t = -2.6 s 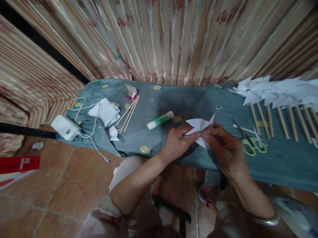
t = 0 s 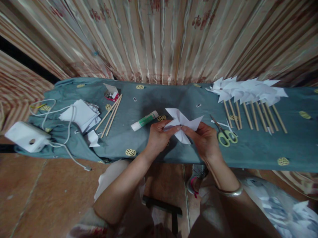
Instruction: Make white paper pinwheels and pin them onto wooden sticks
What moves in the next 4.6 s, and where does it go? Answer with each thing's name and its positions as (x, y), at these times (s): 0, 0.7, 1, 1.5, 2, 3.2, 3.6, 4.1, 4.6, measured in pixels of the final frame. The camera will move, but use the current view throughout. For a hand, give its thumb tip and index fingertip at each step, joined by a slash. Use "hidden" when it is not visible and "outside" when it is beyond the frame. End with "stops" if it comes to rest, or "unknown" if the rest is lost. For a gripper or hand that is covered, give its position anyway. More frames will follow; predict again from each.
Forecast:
white paper pinwheel: (182, 125) (182, 125) (182, 126) (183, 127) (184, 129) (187, 133) stops
left hand: (182, 126)/(180, 126) (183, 127)/(179, 124) (183, 128)/(179, 124) (184, 130)/(181, 125) (186, 132)/(182, 126) (191, 137)/(188, 130) (190, 134)/(187, 128) stops
right hand: (181, 128)/(182, 124) (181, 127)/(185, 124) (182, 128)/(185, 124) (182, 129)/(186, 125) (183, 131)/(187, 126) (186, 136)/(191, 130) (187, 135)/(189, 128) stops

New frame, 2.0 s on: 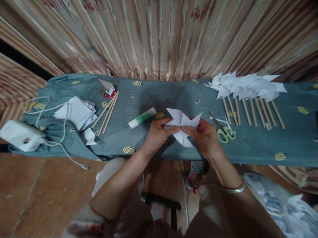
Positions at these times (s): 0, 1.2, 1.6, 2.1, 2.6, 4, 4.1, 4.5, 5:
white paper pinwheel: (182, 126) (186, 130) (186, 128) (186, 129) (185, 127) (170, 126) (170, 126) (168, 129) (176, 129)
left hand: (184, 129)/(180, 123) (189, 134)/(186, 126) (188, 130)/(185, 125) (189, 131)/(187, 126) (188, 129)/(185, 124) (172, 127)/(170, 123) (171, 127)/(169, 123) (167, 124)/(165, 125) (108, 105)/(110, 104)
right hand: (181, 128)/(185, 123) (184, 133)/(189, 127) (185, 131)/(187, 124) (185, 132)/(188, 124) (185, 130)/(188, 123) (169, 128)/(171, 125) (168, 128)/(169, 126) (167, 131)/(168, 129) (175, 130)/(174, 126)

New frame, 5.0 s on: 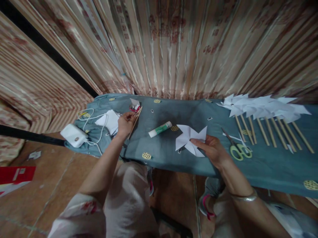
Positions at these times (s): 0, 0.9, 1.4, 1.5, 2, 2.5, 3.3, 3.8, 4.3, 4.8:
white paper pinwheel: (190, 139) (196, 140) (206, 144) (207, 144) (215, 150) (233, 156) (202, 183) (199, 183) (200, 177) (197, 164)
wooden stick: (131, 119) (133, 117) (145, 120) (155, 130) (191, 179) (195, 183) (193, 181) (193, 179) stops
left hand: (136, 117)/(137, 116) (134, 116)/(135, 114) (149, 121)/(149, 116) (161, 130)/(160, 126) (205, 178)/(197, 172) (205, 177)/(200, 176) (201, 175)/(197, 175) (197, 172)/(195, 173) unknown
right hand: (190, 140)/(189, 137) (198, 142)/(195, 140) (209, 147)/(203, 142) (210, 147)/(204, 142) (217, 151)/(213, 147) (235, 159)/(229, 155) (203, 184)/(204, 187) (200, 183)/(202, 188) (202, 176)/(201, 180) (206, 167)/(202, 166)

